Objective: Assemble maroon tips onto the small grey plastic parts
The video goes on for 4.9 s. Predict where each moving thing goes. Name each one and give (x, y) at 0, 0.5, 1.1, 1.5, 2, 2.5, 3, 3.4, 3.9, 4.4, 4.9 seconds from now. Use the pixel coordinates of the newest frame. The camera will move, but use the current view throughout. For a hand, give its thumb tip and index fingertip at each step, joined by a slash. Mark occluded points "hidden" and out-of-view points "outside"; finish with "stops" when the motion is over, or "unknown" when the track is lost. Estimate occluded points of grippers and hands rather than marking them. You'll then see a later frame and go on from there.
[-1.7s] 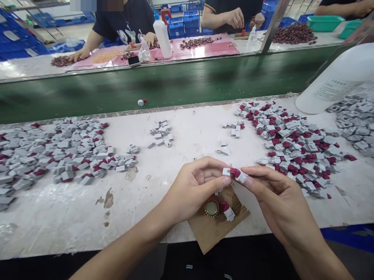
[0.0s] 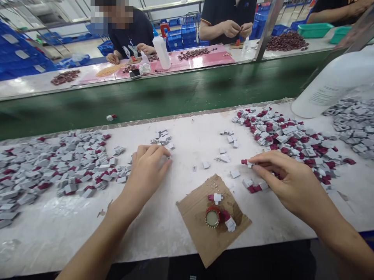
grey part with maroon tip: (247, 163) (224, 220) (218, 220) (233, 203) (241, 185) (240, 185) (235, 183) (231, 194) (219, 194) hidden hidden
small grey cap piece: hidden (172, 175) (164, 196) (196, 192) (223, 183) (224, 182) (224, 180) (222, 191) (211, 192) hidden hidden
grey part with maroon tip: hidden hidden (287, 100) (287, 100) (287, 100) (287, 100) (287, 100) (287, 100) (287, 100) (287, 100) (221, 100)
left hand: (168, 159)/(170, 159) (176, 175)/(177, 174) (166, 198)/(167, 194) (202, 198)/(196, 194) (234, 192)/(227, 183) (239, 199)/(225, 183) (239, 196)/(219, 183) (235, 202)/(225, 190) (225, 201)/(219, 193) (127, 150)/(130, 153) (152, 145)/(153, 139)
right hand: (253, 164)/(248, 165) (236, 224)/(227, 225) (228, 222)/(217, 227) (237, 201)/(233, 199) (245, 183)/(244, 179) (245, 184)/(244, 179) (239, 183)/(238, 178) (234, 194)/(231, 190) (221, 195)/(215, 188) (231, 127)/(229, 123) (216, 101)/(219, 96)

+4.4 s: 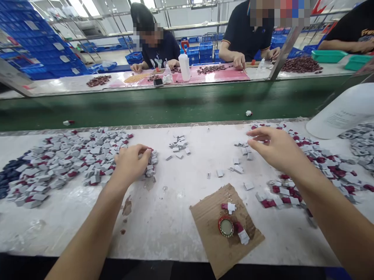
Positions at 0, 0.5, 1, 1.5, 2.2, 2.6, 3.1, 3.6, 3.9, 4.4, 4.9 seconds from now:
grey part with maroon tip: (248, 113) (240, 114) (246, 139) (259, 169) (249, 215) (240, 226) (236, 225) (236, 224) (242, 225) (268, 178) (241, 182)
small grey cap piece: hidden hidden hidden hidden hidden hidden (223, 165) (227, 163) (229, 162) (234, 159) (223, 176)
left hand: (151, 149)/(152, 153) (172, 148)/(172, 142) (190, 150)/(192, 145) (202, 156)/(207, 152) (213, 161)/(216, 156) (225, 159)/(226, 160) (227, 170)/(225, 165) (223, 176)/(223, 171) (231, 177)/(238, 178) (238, 162)/(239, 157) (226, 166)/(226, 171)
right hand: (248, 139)/(246, 135) (232, 113)/(235, 109) (242, 141)/(241, 139) (260, 168)/(254, 166) (254, 218)/(247, 214) (250, 228)/(243, 230) (246, 231)/(239, 235) (246, 230)/(238, 236) (251, 230)/(244, 233) (267, 180)/(268, 175) (245, 184)/(245, 177)

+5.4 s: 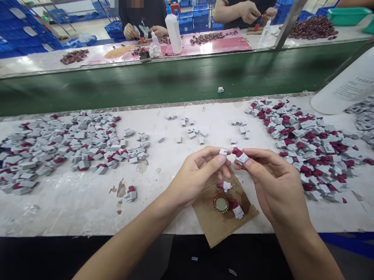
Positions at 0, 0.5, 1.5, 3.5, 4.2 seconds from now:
grey part with maroon tip: (240, 155) (236, 162) (228, 179) (159, 153) (159, 153)
small grey cap piece: (223, 152) (226, 159) (214, 178) hidden hidden
grey part with maroon tip: (130, 194) (130, 194) (130, 194) (128, 190) (230, 151)
left hand: (230, 156)/(235, 160) (234, 163)/(237, 163) (229, 187)/(223, 180) (137, 189)/(138, 186) (235, 151)/(234, 154)
right hand: (242, 157)/(243, 151) (237, 166)/(238, 159) (228, 181)/(225, 183) (254, 75)/(266, 82) (258, 150)/(255, 142)

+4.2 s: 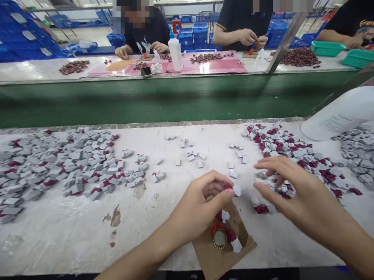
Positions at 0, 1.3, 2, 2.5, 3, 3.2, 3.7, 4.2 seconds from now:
grey part with maroon tip: (233, 190) (238, 234) (230, 244) (237, 230) (256, 188) (253, 187) (247, 192) (244, 186)
small grey cap piece: hidden hidden hidden (197, 177) (233, 177) (238, 182) (239, 187) (233, 181)
left hand: (237, 188)/(236, 188) (198, 167)/(207, 167) (198, 177)/(201, 180) (197, 179)/(201, 179) (235, 181)/(234, 177) (243, 184)/(244, 181) (245, 193)/(246, 187) (238, 186)/(242, 183)
right hand: (258, 183)/(255, 172) (247, 234)/(246, 242) (238, 247)/(237, 258) (243, 229)/(244, 235) (257, 187)/(262, 186) (256, 186)/(259, 184) (249, 192)/(250, 190) (244, 186)/(241, 184)

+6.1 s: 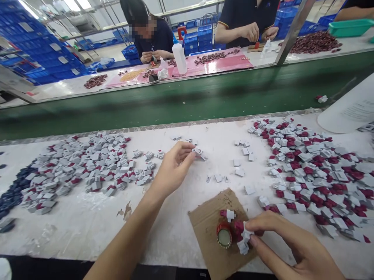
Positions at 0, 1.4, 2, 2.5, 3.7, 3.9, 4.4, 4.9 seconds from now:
grey part with maroon tip: (243, 229) (255, 195) (253, 192) hidden hidden hidden hidden hidden
small grey cap piece: (193, 150) (229, 180) (242, 186) hidden hidden hidden hidden hidden
grey part with maroon tip: (321, 99) (321, 99) (321, 99) (321, 99) (247, 179) (256, 209) (232, 242) (231, 233)
small grey cap piece: hidden hidden hidden hidden (187, 144) (188, 162) (195, 187) (202, 186)
left hand: (196, 152)/(195, 150) (237, 186)/(233, 181) (250, 193)/(250, 188) (201, 164)/(203, 163) (184, 147)/(188, 147) (188, 165)/(192, 163) (194, 189)/(201, 187) (204, 189)/(206, 187)
right hand: (250, 233)/(245, 233) (264, 196)/(262, 193) (259, 193)/(257, 190) (249, 163)/(244, 158) (251, 186)/(249, 185) (268, 222)/(262, 217) (247, 254)/(232, 250) (243, 240)/(234, 238)

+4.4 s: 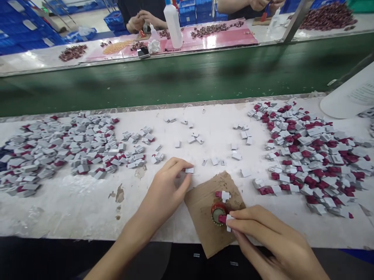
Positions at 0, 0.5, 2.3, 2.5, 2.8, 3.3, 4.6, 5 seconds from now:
grey part with maroon tip: (226, 221) (225, 212) (146, 154) hidden hidden hidden hidden hidden
grey part with maroon tip: (332, 82) (332, 82) hidden hidden (264, 78) (263, 159) (218, 221) (217, 221)
small grey cap piece: (177, 145) (177, 145) (177, 145) (177, 145) (177, 144) (187, 163) (206, 171) (209, 169)
left hand: (188, 171)/(195, 170) (198, 172)/(201, 169) (147, 156)/(150, 151) (172, 146)/(172, 143) (180, 143)/(183, 142) (190, 160)/(192, 158) (204, 175)/(210, 172) (208, 174)/(215, 170)
right hand: (239, 231)/(225, 228) (236, 219)/(228, 217) (264, 82)/(269, 78) unknown

